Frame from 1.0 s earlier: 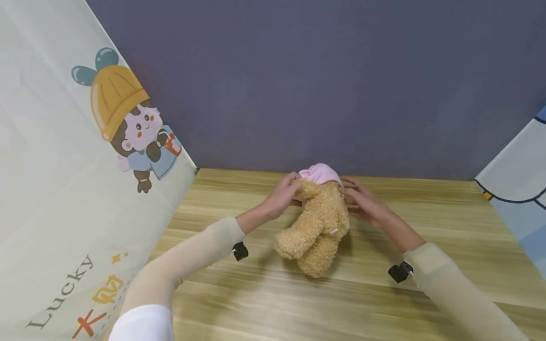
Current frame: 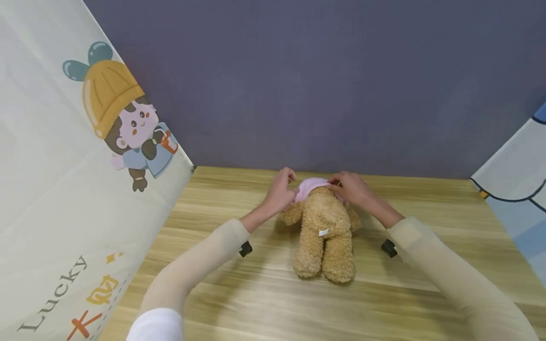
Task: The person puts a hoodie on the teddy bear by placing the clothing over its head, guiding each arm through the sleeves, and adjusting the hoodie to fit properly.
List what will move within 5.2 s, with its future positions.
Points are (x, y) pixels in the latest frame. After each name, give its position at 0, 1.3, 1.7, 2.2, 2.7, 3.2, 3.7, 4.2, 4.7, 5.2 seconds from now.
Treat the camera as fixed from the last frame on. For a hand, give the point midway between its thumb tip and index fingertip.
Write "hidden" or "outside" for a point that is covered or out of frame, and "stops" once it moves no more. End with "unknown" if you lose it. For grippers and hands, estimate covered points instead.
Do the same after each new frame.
tan teddy bear: (326, 224) (322, 226) (323, 225) (323, 225) (323, 229) (318, 235) (320, 236) (327, 242) (325, 246) (327, 240)
pink toy hoodie: (314, 186) (320, 184) (321, 186) (320, 189) (318, 193) (318, 195) (321, 197) (315, 201) (311, 203) (319, 197)
left hand: (300, 186) (320, 184) (319, 185) (312, 174) (318, 188) (317, 192) (317, 192) (316, 192) (308, 206) (315, 198)
right hand: (330, 185) (325, 185) (327, 190) (330, 178) (325, 187) (323, 192) (329, 194) (327, 191) (320, 195) (327, 193)

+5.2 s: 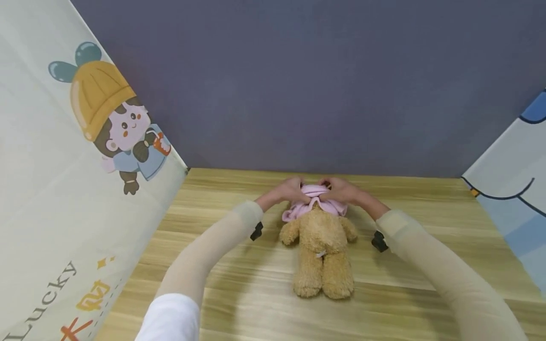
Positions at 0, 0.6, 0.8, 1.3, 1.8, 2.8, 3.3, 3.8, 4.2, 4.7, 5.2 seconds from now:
tan teddy bear: (322, 241) (321, 225) (321, 222) (324, 225) (324, 233) (325, 229) (326, 233) (323, 232) (323, 235) (322, 234) (318, 235)
pink toy hoodie: (313, 198) (318, 190) (317, 185) (321, 184) (323, 197) (324, 200) (326, 205) (322, 212) (323, 207) (323, 205) (318, 203)
left hand: (310, 199) (313, 188) (310, 182) (322, 198) (321, 216) (322, 225) (322, 231) (320, 241) (314, 222) (326, 186) (320, 181)
right hand: (321, 194) (325, 187) (327, 181) (329, 197) (330, 211) (335, 226) (339, 233) (340, 246) (340, 236) (329, 228) (325, 232)

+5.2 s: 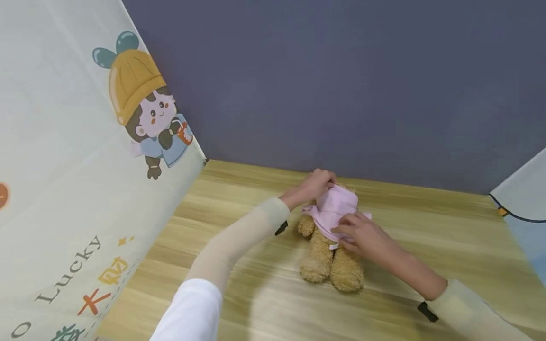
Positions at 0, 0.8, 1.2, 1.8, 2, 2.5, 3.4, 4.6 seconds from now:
tan teddy bear: (331, 241) (331, 242) (337, 234) (339, 231) (339, 229) (338, 230) (337, 230) (334, 239)
left hand: (338, 186) (315, 211) (319, 201) (335, 218) (334, 220) (330, 227) (326, 235) (339, 197)
right hand: (339, 238) (342, 240) (347, 232) (351, 226) (351, 226) (357, 237) (354, 248) (347, 238)

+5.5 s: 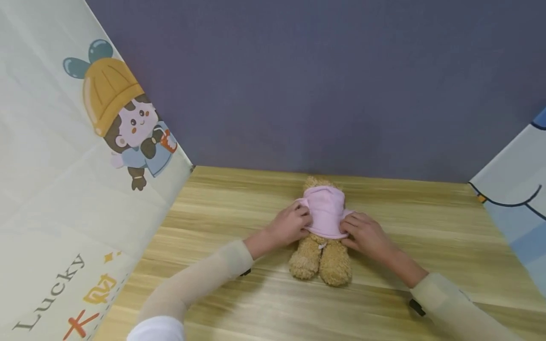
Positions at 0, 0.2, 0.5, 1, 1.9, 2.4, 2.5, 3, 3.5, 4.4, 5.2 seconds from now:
tan teddy bear: (322, 236) (320, 236) (324, 234) (326, 235) (315, 230) (308, 221) (312, 218) (330, 213) (327, 219) stops
pink toy hoodie: (325, 211) (322, 212) (325, 206) (339, 209) (305, 188) (315, 188) (317, 188) (328, 189) (323, 196) (323, 197) (322, 202)
left hand: (308, 230) (304, 233) (310, 223) (341, 215) (344, 210) (325, 189) (323, 183) (308, 191) (304, 208) (316, 205) (317, 216)
right hand: (346, 238) (343, 238) (354, 230) (365, 224) (344, 206) (344, 208) (343, 211) (350, 207) (347, 214) (337, 210) (334, 217)

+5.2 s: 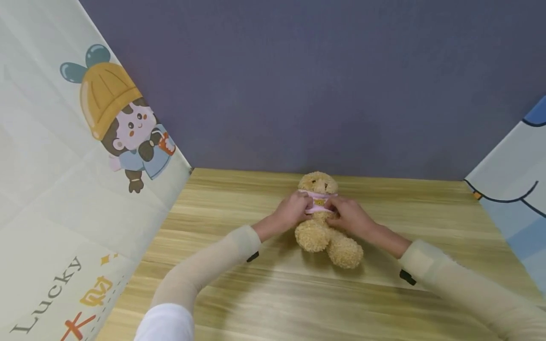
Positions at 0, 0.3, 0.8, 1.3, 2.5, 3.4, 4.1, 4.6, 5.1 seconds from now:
pink toy hoodie: (318, 202) (320, 206) (318, 202) (319, 212) (301, 206) (300, 204) (302, 205) (311, 204) (312, 204)
left hand: (313, 215) (312, 216) (307, 214) (305, 219) (297, 218) (305, 219) (299, 218) (295, 204) (299, 204)
right hand: (330, 216) (332, 221) (330, 217) (331, 225) (310, 214) (314, 210) (313, 209) (321, 214) (321, 214)

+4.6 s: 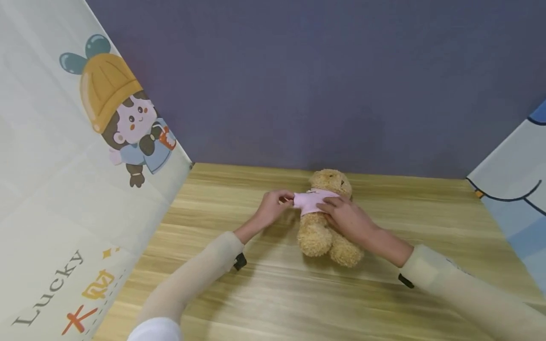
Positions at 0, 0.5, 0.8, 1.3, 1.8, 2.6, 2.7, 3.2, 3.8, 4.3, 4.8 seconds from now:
left hand: (297, 200) (301, 201) (297, 199) (297, 201) (294, 196) (297, 189) (299, 189) (301, 191) (298, 198) (302, 197) (297, 200)

